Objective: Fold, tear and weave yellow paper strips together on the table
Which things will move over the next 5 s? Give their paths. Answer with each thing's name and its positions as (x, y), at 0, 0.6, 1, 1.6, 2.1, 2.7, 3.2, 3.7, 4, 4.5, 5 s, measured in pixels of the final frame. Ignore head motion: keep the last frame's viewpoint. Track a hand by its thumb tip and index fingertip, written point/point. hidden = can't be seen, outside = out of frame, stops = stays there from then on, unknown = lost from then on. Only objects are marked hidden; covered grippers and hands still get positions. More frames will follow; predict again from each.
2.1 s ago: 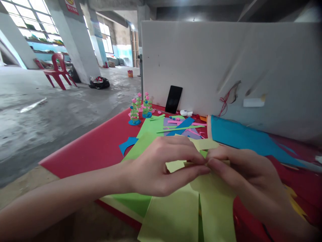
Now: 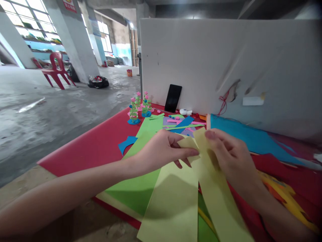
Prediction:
yellow paper strip: (219, 188) (217, 186) (214, 178) (212, 174) (212, 174) (208, 166) (207, 156) (211, 171) (210, 167) (204, 164) (202, 154)
yellow paper strip: (194, 155) (192, 154) (192, 149) (191, 153) (190, 151) (183, 142) (192, 149) (186, 144) (184, 144) (184, 142) (185, 140)
left hand: (200, 151)/(197, 156) (202, 160)/(196, 171) (198, 148)/(193, 161) (199, 155)/(179, 168) (204, 168)/(197, 175) (198, 154)/(186, 176) (202, 160)/(195, 172) (198, 155)/(188, 174) (205, 163)/(194, 178) (195, 151)/(189, 174) (198, 161)/(188, 182)
right hand: (203, 136)/(202, 145) (201, 138)/(200, 145) (204, 134)/(201, 140) (200, 136)/(200, 143) (203, 131)/(202, 138) (197, 137)/(197, 147) (202, 130)/(203, 141) (199, 135)/(200, 148) (203, 131)/(204, 143) (199, 134)/(204, 149) (200, 134)/(207, 149)

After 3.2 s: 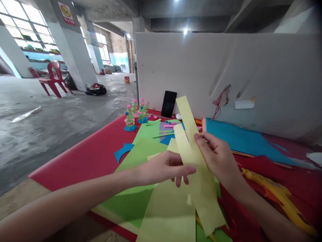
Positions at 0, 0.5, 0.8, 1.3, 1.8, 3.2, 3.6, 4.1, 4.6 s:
yellow paper strip: (200, 161) (205, 177) (203, 172) (198, 169) (196, 159) (191, 140) (186, 143) (175, 153) (181, 164)
yellow paper strip: (186, 155) (180, 150) (179, 150) (178, 148) (179, 146) (169, 144) (169, 144) (155, 161) (163, 158)
left hand: (196, 166)/(189, 178) (192, 160)/(183, 181) (198, 169)/(189, 184) (189, 157)/(183, 180) (192, 167)/(184, 188) (192, 164)/(186, 191) (194, 167)/(185, 193) (200, 178)/(193, 188) (189, 199)/(188, 221)
right hand: (195, 136)/(196, 146) (192, 140)/(194, 153) (195, 136)/(198, 148) (192, 140)/(198, 154) (192, 140)/(201, 154) (197, 138)/(198, 148) (194, 140)/(192, 147) (181, 151)/(177, 155) (181, 166)/(169, 144)

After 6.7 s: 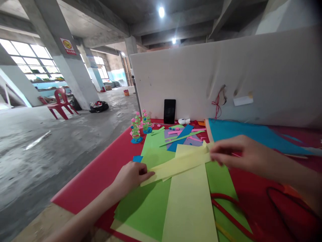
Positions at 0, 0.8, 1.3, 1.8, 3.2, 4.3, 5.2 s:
yellow paper strip: (176, 165) (185, 157) (202, 146) (206, 149) (187, 168) (174, 178) (168, 178)
left hand: (154, 172)/(142, 179) (168, 158)/(173, 149) (212, 152)/(220, 139) (222, 157)/(221, 143) (224, 146)/(227, 153) (224, 146)/(225, 153) (216, 141)/(218, 146)
right hand: (208, 153)/(207, 155) (202, 150)/(201, 153) (222, 145)/(218, 145) (224, 148)/(227, 132) (225, 149)/(224, 148) (223, 148)/(220, 147) (225, 138)/(221, 137)

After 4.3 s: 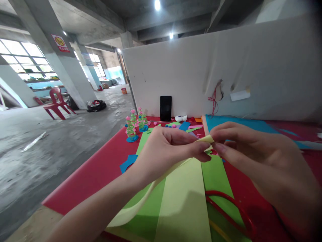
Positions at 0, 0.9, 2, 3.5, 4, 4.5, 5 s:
yellow paper strip: (161, 179) (156, 179) (158, 183) (177, 168) (187, 172) (204, 170) (208, 182)
left hand: (214, 143)/(215, 151) (206, 138)/(210, 143) (209, 153)/(212, 165) (204, 162)/(203, 170) (209, 170)/(207, 180) (207, 171)/(205, 183) (212, 181)/(216, 195)
right hand: (213, 146)/(211, 144) (217, 134)/(214, 134) (203, 152)/(203, 153) (226, 146)/(220, 145) (227, 165)/(227, 171) (214, 164)/(211, 167) (214, 175)/(215, 182)

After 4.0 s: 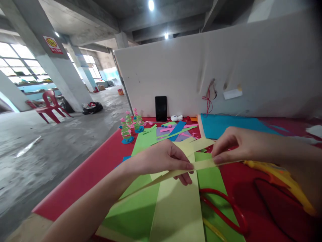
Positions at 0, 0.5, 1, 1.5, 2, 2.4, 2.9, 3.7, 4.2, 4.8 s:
yellow paper strip: (179, 172) (196, 169) (199, 181) (206, 178) (193, 154) (212, 163) (213, 174) (218, 177) (224, 176) (238, 170)
left hand: (199, 169)/(198, 179) (198, 170)/(196, 182) (202, 180)/(207, 193) (199, 182)/(207, 195) (188, 154)/(195, 168) (194, 155)/(198, 153) (195, 157)/(186, 165) (195, 163)/(190, 168) (187, 158)/(182, 163) (159, 130)/(153, 137)
right hand: (217, 163)/(217, 169) (205, 162)/(203, 166) (205, 173)/(207, 180) (221, 170)/(226, 182) (200, 161)/(190, 155) (197, 155)/(199, 168) (199, 167)/(203, 183) (196, 168)/(199, 183) (207, 172)/(210, 187) (220, 165)/(231, 182)

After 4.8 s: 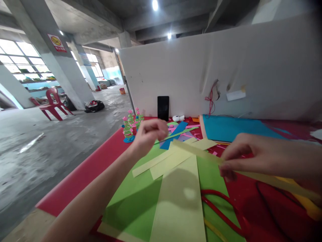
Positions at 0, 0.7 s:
yellow paper strip: (241, 171) (180, 193)
left hand: (162, 129)/(156, 136) (172, 193)/(173, 198)
right hand: (223, 166)/(234, 183) (189, 198)/(192, 211)

